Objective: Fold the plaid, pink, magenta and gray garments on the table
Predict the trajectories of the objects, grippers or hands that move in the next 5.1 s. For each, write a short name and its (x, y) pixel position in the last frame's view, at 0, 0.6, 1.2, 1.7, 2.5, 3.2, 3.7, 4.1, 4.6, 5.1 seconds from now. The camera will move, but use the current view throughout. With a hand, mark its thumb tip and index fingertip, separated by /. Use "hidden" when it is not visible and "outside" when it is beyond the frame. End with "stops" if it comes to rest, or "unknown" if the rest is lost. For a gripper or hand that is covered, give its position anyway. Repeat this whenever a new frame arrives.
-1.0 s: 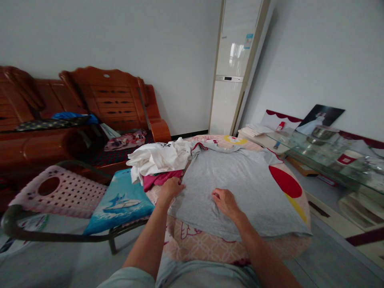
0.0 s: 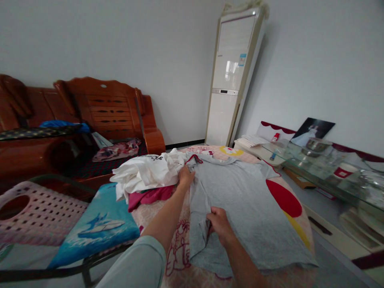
gray t-shirt with red trim: (237, 206) (236, 207) (244, 209) (244, 208) (239, 211) (238, 209) (233, 207) (231, 209) stops
left hand: (194, 172)/(189, 167) (192, 162)/(191, 163) unknown
right hand: (207, 215)/(206, 219) (209, 215)/(205, 212) (228, 225)/(220, 212) (231, 229)/(228, 209) (269, 199)/(269, 196) (268, 200)/(265, 202) unknown

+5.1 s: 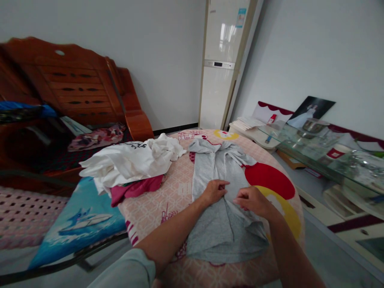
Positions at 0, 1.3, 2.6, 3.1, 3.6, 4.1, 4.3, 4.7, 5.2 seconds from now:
left hand: (225, 191)/(230, 184) (243, 245)/(240, 243) (226, 189)/(230, 179) (224, 168)/(228, 164) (220, 181)/(223, 170) (223, 250)/(225, 234) (221, 237)/(221, 236) (218, 234)/(220, 238) (217, 243)/(223, 245)
right hand: (236, 198)/(242, 203) (249, 221)/(255, 233) (237, 246)/(236, 243) (259, 231)/(263, 231) (252, 215)/(254, 217) (229, 209)/(225, 203) (229, 208)/(224, 201) (231, 212)/(225, 201) (236, 224)/(231, 215)

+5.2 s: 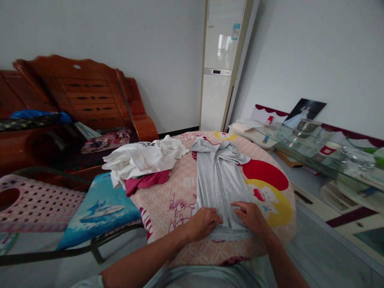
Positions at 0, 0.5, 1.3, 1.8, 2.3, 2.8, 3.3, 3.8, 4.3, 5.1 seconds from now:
gray t-shirt with red trim: (221, 186) (220, 188) (222, 187) (222, 188) (221, 188) (220, 178) (217, 164) (218, 162) (217, 173) (213, 182)
left hand: (218, 225)/(223, 227) (195, 190)/(196, 184) (224, 204)/(230, 190) (222, 242)/(227, 217) (214, 227)/(216, 226) (204, 208)/(211, 207) (202, 157)/(206, 155) (204, 186)/(212, 178) (200, 205)/(211, 199) (200, 158)/(203, 155)
right hand: (235, 210)/(230, 204) (240, 204)/(236, 200) (252, 208)/(251, 199) (252, 211)/(248, 208) (245, 239)/(232, 224) (253, 213)/(246, 213) (234, 159)/(230, 157) (232, 186)/(223, 179) (234, 200)/(229, 201) (220, 153)/(215, 150)

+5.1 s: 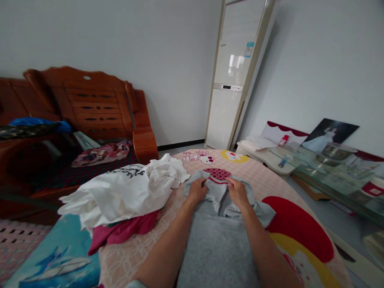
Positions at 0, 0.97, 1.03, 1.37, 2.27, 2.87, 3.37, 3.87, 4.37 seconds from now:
left hand: (204, 188)/(209, 183) (195, 191)/(199, 193) (196, 190)/(199, 192) (205, 187)/(201, 194) (201, 167)/(204, 169) (203, 174)/(205, 166) (201, 175)/(202, 174) (201, 171)/(201, 171) (201, 169)/(202, 169)

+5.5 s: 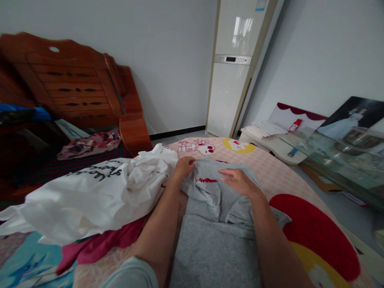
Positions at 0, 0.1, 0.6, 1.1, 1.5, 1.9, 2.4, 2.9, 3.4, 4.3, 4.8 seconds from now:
gray t-shirt with red trim: (218, 224) (218, 224) (218, 223) (216, 224) (221, 223) (222, 224) (220, 223) (223, 224) (226, 224) (226, 222) (220, 226)
left hand: (194, 164)/(196, 161) (191, 165)/(193, 163) (191, 166)/(191, 164) (191, 168)/(189, 169) (197, 158)/(197, 157) (201, 165)/(203, 159) (197, 164)/(200, 163) (224, 186)/(227, 175) (222, 198)/(226, 185) (227, 214)/(228, 189) (204, 168)/(214, 176)
right hand: (222, 178)/(217, 172) (213, 183)/(207, 174) (226, 180)/(226, 181) (220, 177)/(225, 181) (236, 178)/(231, 167) (244, 180)/(245, 185) (245, 182)/(241, 183) (245, 183)/(245, 183) (256, 182)/(254, 183) (249, 185)/(248, 184) (216, 188)/(212, 180)

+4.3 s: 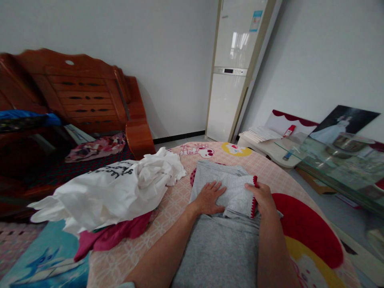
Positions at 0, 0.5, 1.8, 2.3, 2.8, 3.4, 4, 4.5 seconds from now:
gray t-shirt with red trim: (224, 219) (219, 220) stops
left hand: (225, 212)/(226, 189) (204, 169)/(213, 177) (200, 183)/(201, 182) (195, 181)/(200, 180) (198, 182)/(201, 183) (195, 175)/(197, 175) (196, 176)/(199, 175) (198, 173)/(200, 169)
right hand: (245, 184)/(245, 184) (215, 186)/(212, 180) (229, 202)/(226, 203) (227, 202)/(224, 203) (226, 206)/(228, 211) (226, 207)/(222, 204) (228, 205)/(224, 205) (221, 199)/(223, 203)

